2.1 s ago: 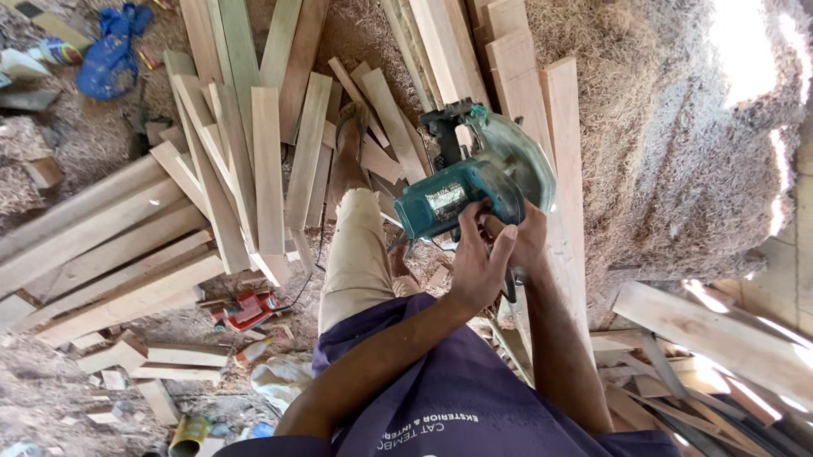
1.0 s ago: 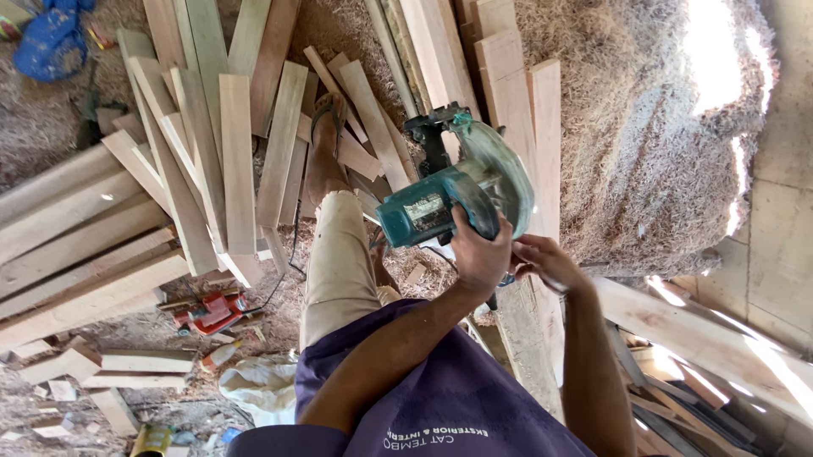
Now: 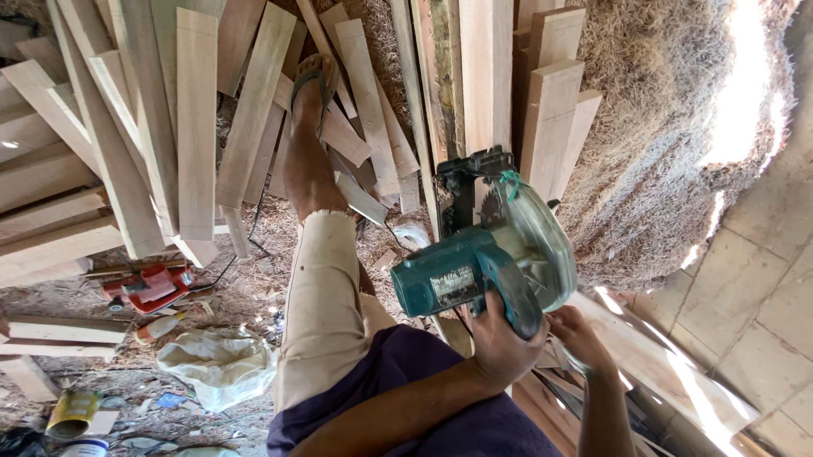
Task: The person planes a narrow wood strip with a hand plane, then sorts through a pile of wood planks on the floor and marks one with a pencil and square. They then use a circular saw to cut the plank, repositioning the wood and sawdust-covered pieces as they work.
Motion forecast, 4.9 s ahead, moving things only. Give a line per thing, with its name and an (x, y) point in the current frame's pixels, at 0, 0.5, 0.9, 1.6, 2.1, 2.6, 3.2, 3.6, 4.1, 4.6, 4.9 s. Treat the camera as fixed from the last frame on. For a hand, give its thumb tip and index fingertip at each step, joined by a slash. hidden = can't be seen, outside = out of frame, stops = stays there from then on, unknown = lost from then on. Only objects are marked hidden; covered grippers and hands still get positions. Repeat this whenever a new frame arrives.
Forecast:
teal circular saw: (489, 251) (498, 257) (497, 259) (502, 257) (478, 251) (454, 227) (448, 226) (451, 231) (452, 233) (451, 232) (439, 220)
left hand: (544, 314)/(516, 291) (558, 331)/(528, 304) (559, 333)/(528, 305) (557, 334)/(533, 309) (524, 308)/(495, 287) (483, 260)/(451, 235) (460, 225)/(431, 203) (463, 223)/(428, 200) (462, 222)/(429, 200) (464, 227)/(430, 205) (456, 227)/(422, 202)
right hand: (542, 319)/(533, 308) (559, 336)/(560, 322) (597, 298)/(639, 254) (596, 298)/(638, 264) (625, 303)/(641, 278) (503, 266)/(494, 265) (494, 269)/(484, 268) (498, 266)/(482, 281) (500, 278)/(489, 273) (504, 268)/(488, 263) (489, 269)/(480, 264)

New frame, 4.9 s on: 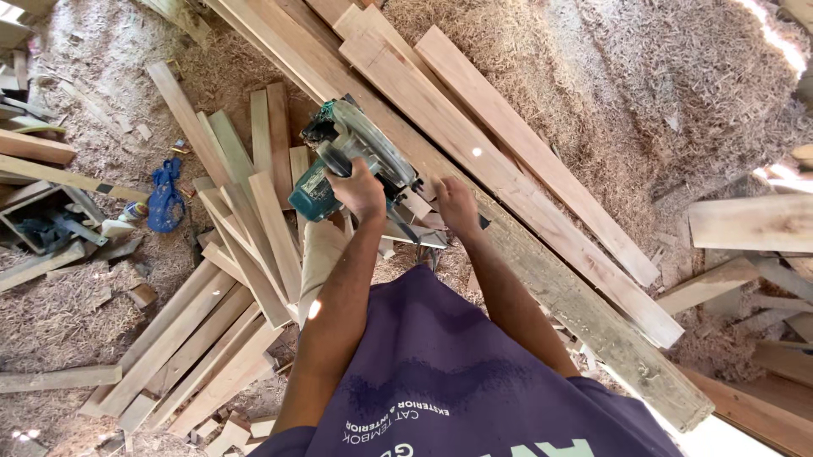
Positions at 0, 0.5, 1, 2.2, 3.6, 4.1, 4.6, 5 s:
teal circular saw: (351, 163) (352, 163) (348, 158) (338, 116) hidden (413, 331) (448, 357) (480, 354)
black and orange tape measure: (483, 222) (512, 231) (532, 192) hidden hidden (533, 198) stops
red pencil: hidden (488, 223) (511, 204) hidden hidden hidden (512, 207) (512, 207)
saw guide fence (metal bar with wood strip): hidden hidden hidden hidden (302, 395) (223, 383) (277, 205) (360, 123)
left hand: (356, 157)/(335, 159) (353, 159)/(333, 162) (347, 145)/(326, 149) (354, 384)/(357, 380) (261, 379)/(254, 376) (230, 361)/(235, 353) (359, 276)/(343, 265) (417, 258)/(399, 234)
right hand: (431, 180)/(434, 185) (499, 229)/(513, 213) (512, 188)/(538, 163) (352, 132)/(348, 107) unknown

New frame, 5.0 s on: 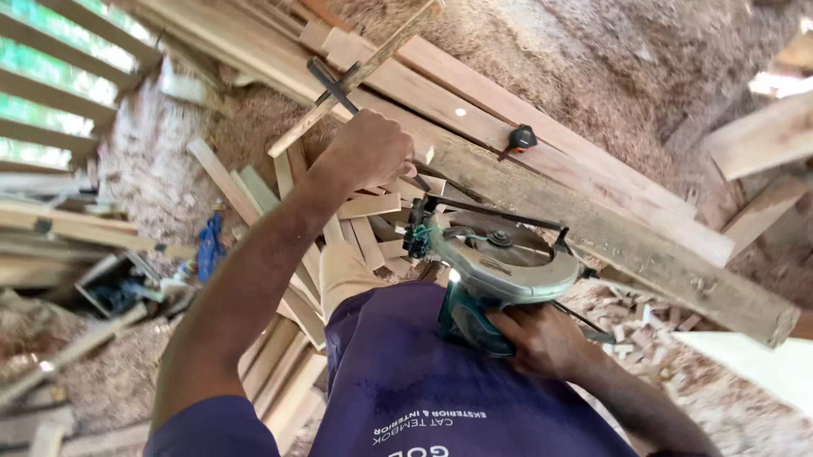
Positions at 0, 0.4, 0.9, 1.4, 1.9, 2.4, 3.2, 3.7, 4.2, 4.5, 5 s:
teal circular saw: (495, 267) (520, 287) (507, 338) (498, 317) (485, 259) (485, 231) (470, 190) (474, 185) (470, 201) (467, 193) (461, 182)
saw guide fence (metal bar with wood strip): (340, 89) (426, 82) (427, 136) (389, 123) (416, 118) (412, 113) (404, 96) (452, 127) (457, 167) (448, 158) (445, 146)
left hand: (408, 178)/(388, 161) (450, 188)/(436, 172) (448, 223)/(437, 203) (416, 220)/(401, 201) (416, 207)/(421, 192) (447, 64)/(423, 80) (435, 50)/(435, 57) (401, 141)/(399, 144) (427, 206)/(429, 224) (421, 197)/(424, 219) (423, 187)/(425, 200)
right hand: (518, 357)/(492, 312) (519, 375)/(503, 331) (517, 432)/(498, 386) (517, 414)/(491, 364) (501, 345)/(480, 300) (504, 319)/(481, 280) (477, 266)/(459, 230) (487, 235)/(481, 213) (486, 234)/(483, 217) (480, 222)/(478, 211) (479, 213)/(477, 201)

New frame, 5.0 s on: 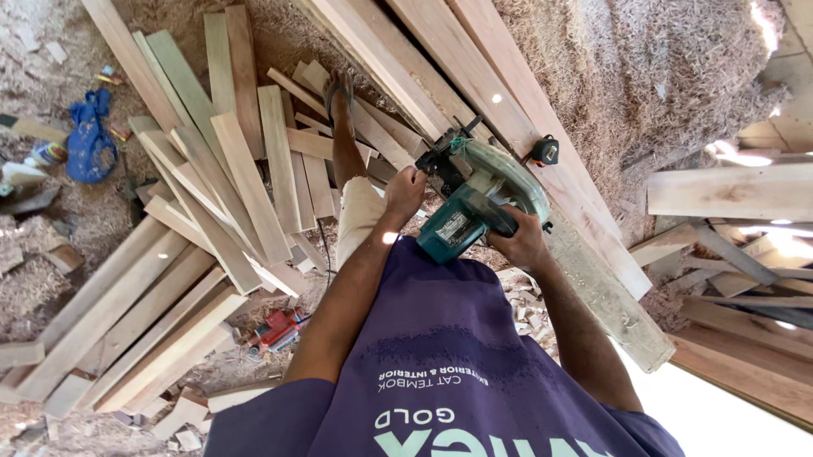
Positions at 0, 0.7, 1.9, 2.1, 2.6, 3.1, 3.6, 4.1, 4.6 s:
teal circular saw: (480, 193) (477, 197) (476, 194) (475, 194) (480, 181) (479, 179) (477, 176) (473, 171) (468, 170)
saw guide fence (metal bar with wood strip): (461, 132) (457, 131) (457, 132) (458, 129) (459, 120) (459, 118) (460, 114) (458, 110) (454, 107)
left hand: (423, 170)/(419, 182) (417, 169)/(411, 181) (416, 172)/(413, 180) (417, 169)/(413, 179) (418, 158)/(417, 170) (419, 156)/(417, 168) (419, 153)/(417, 166) (417, 148)/(415, 160) (412, 146)/(413, 155)
right hand: (491, 235)/(491, 219) (476, 233)/(482, 222) (481, 231)/(483, 216) (482, 227)/(483, 214) (485, 216)/(484, 201) (487, 214)/(487, 203) (486, 207)/(490, 203) (484, 205)/(486, 198) (480, 202)/(480, 196)

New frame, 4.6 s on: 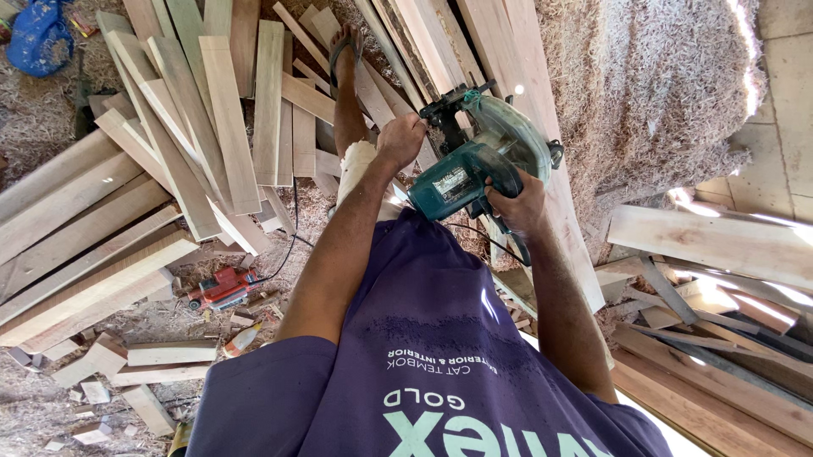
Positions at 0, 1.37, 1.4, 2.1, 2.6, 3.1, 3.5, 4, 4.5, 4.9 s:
teal circular saw: (483, 155) (490, 225) (489, 225) (482, 225) (484, 217) (481, 217) (483, 214) stops
saw guide fence (metal bar with wood strip): (475, 91) (478, 158) (476, 158) (481, 154) (472, 150) (473, 152) (468, 149) (469, 145) stops
left hand: (425, 121)/(421, 131) (425, 187)/(416, 198) (424, 187)/(414, 198) (430, 187)/(434, 173) (427, 187)/(432, 177) (421, 183)/(410, 187) (415, 182)/(406, 190) (419, 178)/(411, 186) (435, 179)/(425, 176) (432, 167)/(423, 191)
right hand: (487, 189)/(488, 184) (483, 270)/(485, 252) (482, 270)/(484, 251) (473, 267)/(474, 249) (475, 258)/(476, 242) (475, 259)/(477, 245) (478, 256)/(479, 247) (479, 249)/(482, 244) stops

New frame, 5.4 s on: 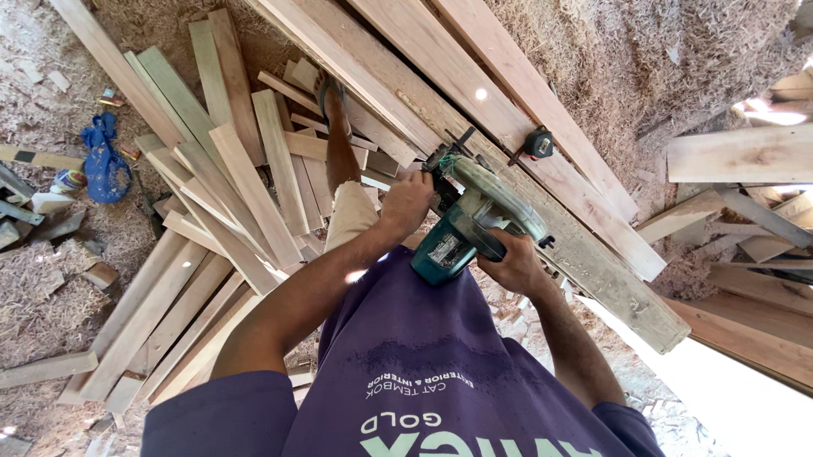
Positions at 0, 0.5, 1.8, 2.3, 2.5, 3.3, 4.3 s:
teal circular saw: (476, 213) (477, 213) (465, 178) (460, 163) (453, 160) (442, 150) (433, 149)
saw guide fence (metal bar with wood strip): (459, 143) (460, 143) (439, 116) (431, 105) (425, 100) (413, 91) (405, 86)
left hand: (423, 196)/(421, 185) (429, 181)/(426, 201) (425, 158)/(407, 169) (419, 149)/(406, 160) (415, 144)/(405, 160) (404, 135)/(392, 147) (395, 131)/(385, 144)
right hand: (479, 255)/(479, 247) (481, 256)/(481, 245) (475, 216)/(480, 209) (467, 205)/(471, 200) (462, 201)/(465, 198) (448, 190)/(453, 186) (440, 185)/(444, 179)

